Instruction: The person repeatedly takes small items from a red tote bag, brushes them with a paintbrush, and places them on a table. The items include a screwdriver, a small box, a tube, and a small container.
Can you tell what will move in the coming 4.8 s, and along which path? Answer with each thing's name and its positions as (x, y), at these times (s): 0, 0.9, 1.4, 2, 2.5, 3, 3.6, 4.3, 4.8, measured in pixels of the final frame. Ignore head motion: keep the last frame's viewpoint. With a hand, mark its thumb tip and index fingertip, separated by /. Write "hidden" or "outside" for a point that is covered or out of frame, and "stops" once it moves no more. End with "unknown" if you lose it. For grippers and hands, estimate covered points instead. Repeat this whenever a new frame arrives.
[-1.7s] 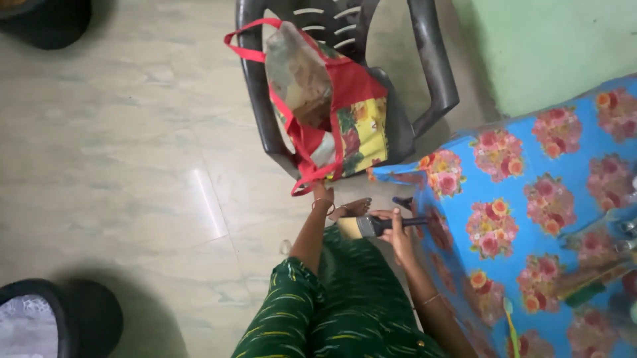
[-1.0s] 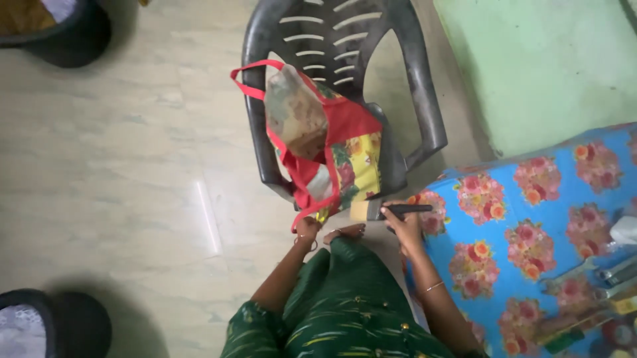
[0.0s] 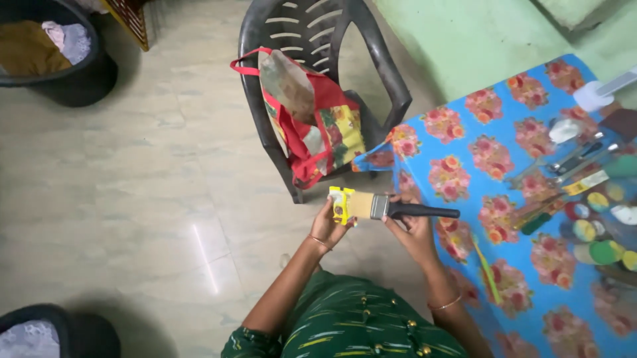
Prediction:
black-handled paintbrush: (386, 208) (443, 207) (444, 207) (441, 196) (430, 205) (404, 222) (427, 195) (421, 186) (423, 176)
small yellow box: (341, 205) (383, 199) (378, 206) (378, 208) (377, 207) (373, 196) (375, 206) (383, 202) (382, 202)
left hand: (330, 197)/(349, 196) (375, 191)/(391, 190) (368, 195)/(389, 192) (372, 196)/(387, 186) (369, 196)/(384, 198) (363, 192)/(384, 191) (368, 195)/(384, 199) (383, 197)/(390, 194) (377, 196)/(391, 196)
right hand: (385, 221)/(395, 202) (419, 210)/(443, 198) (419, 208)/(446, 195) (417, 199)/(441, 188) (406, 207)/(430, 194) (377, 232)/(400, 213) (401, 201)/(423, 185) (401, 199)/(416, 179) (407, 185)/(433, 158)

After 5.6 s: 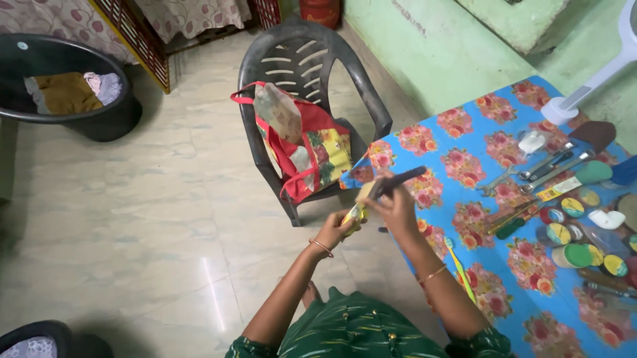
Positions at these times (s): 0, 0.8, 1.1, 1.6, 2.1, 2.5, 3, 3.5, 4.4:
black-handled paintbrush: (383, 186) (372, 200) (391, 193) (375, 205) (388, 192) (374, 203) (369, 201) (374, 194) (387, 201)
left hand: (356, 218)/(363, 218) (360, 222)/(362, 223) (358, 219)/(363, 221) (365, 226)/(367, 222) (361, 224)/(363, 216) (363, 229)/(361, 209) (361, 226)/(353, 198) (357, 234)/(353, 210) (347, 210)/(342, 187)
right hand: (364, 199)/(379, 175) (360, 214)/(368, 182) (374, 204)/(392, 178) (367, 216)/(375, 186) (375, 199)/(393, 179) (362, 211)/(376, 184) (357, 212)/(369, 183) (361, 203)/(377, 187) (364, 204)/(377, 193)

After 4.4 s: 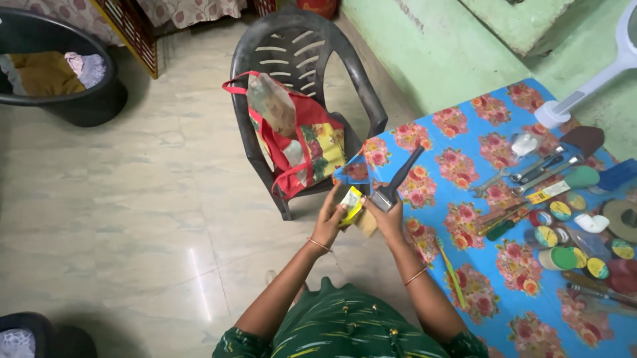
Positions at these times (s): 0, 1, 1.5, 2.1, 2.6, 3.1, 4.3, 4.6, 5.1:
black-handled paintbrush: (385, 197) (383, 186) (386, 185) (376, 200) (427, 193) (427, 220) (477, 225) (474, 228) (405, 208)
small yellow box: (350, 206) (347, 205) (347, 206) (352, 211) (382, 224) (394, 226) (415, 230) (407, 229) (362, 213)
left hand: (345, 206)/(341, 182) (359, 224)/(346, 188) (343, 211)/(345, 186) (354, 234)/(356, 193) (381, 246)/(390, 201) (393, 249)/(397, 209) (406, 229)/(415, 213) (406, 232)/(411, 214) (356, 209)/(366, 198)
right hand: (362, 199)/(375, 189) (363, 193)/(388, 173) (363, 193)/(385, 174) (360, 211)/(376, 188) (403, 201)/(422, 188) (409, 236)/(424, 209) (454, 229)/(474, 218) (452, 232)/(481, 215) (380, 217)/(400, 201)

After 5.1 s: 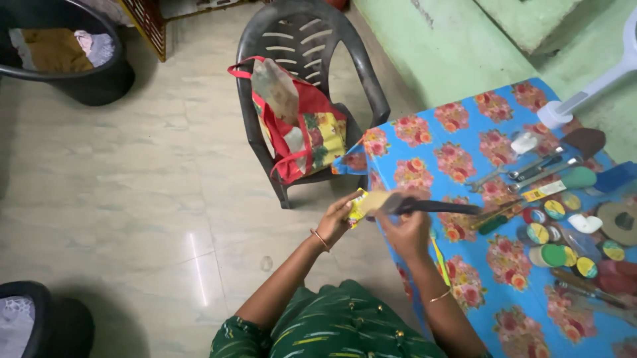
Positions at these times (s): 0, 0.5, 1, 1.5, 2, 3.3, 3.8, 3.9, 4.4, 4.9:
black-handled paintbrush: (400, 205) (397, 191) (402, 203) (395, 206) (379, 201) (381, 213) (404, 238) (390, 242) (503, 293) (522, 304)
small yellow box: (357, 208) (338, 199) (347, 212) (352, 199) (347, 206) (357, 199) (367, 226) (374, 224) (454, 235) (503, 248)
left hand: (351, 203)/(362, 193) (334, 198)/(347, 188) (346, 207)/(355, 207) (342, 192)/(357, 194) (341, 192)/(364, 197) (351, 199)/(364, 193) (362, 226)/(372, 220) (365, 235)/(378, 221) (442, 237)/(448, 235) (479, 242)/(490, 232)
right hand: (375, 212)/(395, 197) (376, 197)/(397, 184) (381, 206)/(408, 195) (379, 202)/(406, 196) (361, 212)/(373, 194) (365, 218)/(387, 202) (383, 234)/(408, 227) (377, 240)/(402, 237) (485, 283)/(512, 284) (502, 296)/(520, 294)

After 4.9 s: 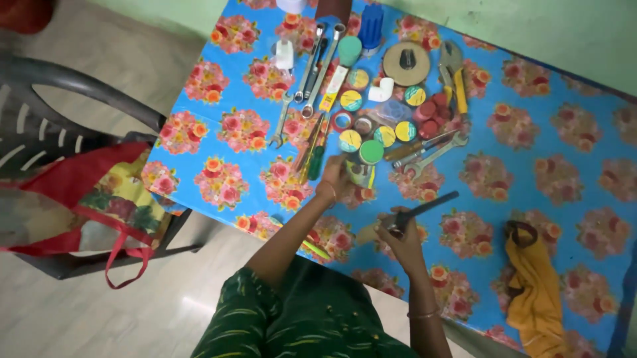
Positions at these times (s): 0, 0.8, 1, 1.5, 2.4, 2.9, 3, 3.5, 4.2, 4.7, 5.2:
black-handled paintbrush: (397, 221) (220, 232) (148, 261) (151, 219) (147, 150) (134, 217) (137, 217) (150, 219) (167, 221) (49, 225) (45, 277)
small yellow box: (360, 173) (336, 196) stops
red and yellow tote bag: (75, 209) (75, 209) (75, 209) (69, 215) (112, 203) (74, 205) (78, 210) (83, 216) (109, 220) outside (17, 244)
thin rusty hacksaw blade: hidden hidden hidden hidden hidden hidden hidden hidden (156, 190) (19, 207) (46, 220)
left hand: (347, 171)/(348, 156) (189, 266)/(190, 251) (151, 282)/(146, 265) (115, 264)/(95, 242) (103, 274)/(109, 269) (109, 262)/(114, 258) (107, 265)/(113, 259) (99, 271)/(104, 267) (124, 289)/(128, 288) (8, 290)/outside (79, 293)/(86, 280)
right hand: (379, 229)/(393, 210) (216, 250)/(214, 217) (145, 283)/(140, 252) (138, 217)/(142, 211) (152, 154)/(139, 131) (121, 214)/(122, 212) (154, 209)/(151, 205) (169, 225)/(166, 218) (158, 216)/(158, 216) (37, 233)/(28, 227) (24, 260)/(26, 262)

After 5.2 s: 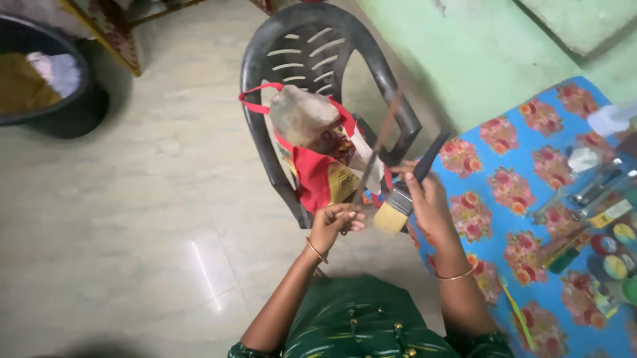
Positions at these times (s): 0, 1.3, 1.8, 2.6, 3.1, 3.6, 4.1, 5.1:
black-handled paintbrush: (403, 196) (429, 196) (431, 205) (465, 217) (471, 287) (478, 237) (472, 209) hidden
thin rusty hacksaw blade: (377, 149) (386, 189) (388, 200) (416, 181) (479, 197) (534, 173) (530, 151) (536, 162)
left hand: (352, 214)/(358, 208) (339, 222)/(338, 209) (332, 219)/(332, 203) (379, 229)/(383, 227) (437, 247)/(438, 242) (458, 246)/(452, 234) (398, 246)/(404, 242) (345, 222)/(348, 218)
right hand: (405, 176)/(394, 176) (419, 199)/(420, 185) (423, 206)/(422, 190) (462, 222)/(465, 206) (463, 259)/(461, 261) (482, 212)/(477, 218) (484, 182)/(479, 190) (362, 162)/(356, 161)

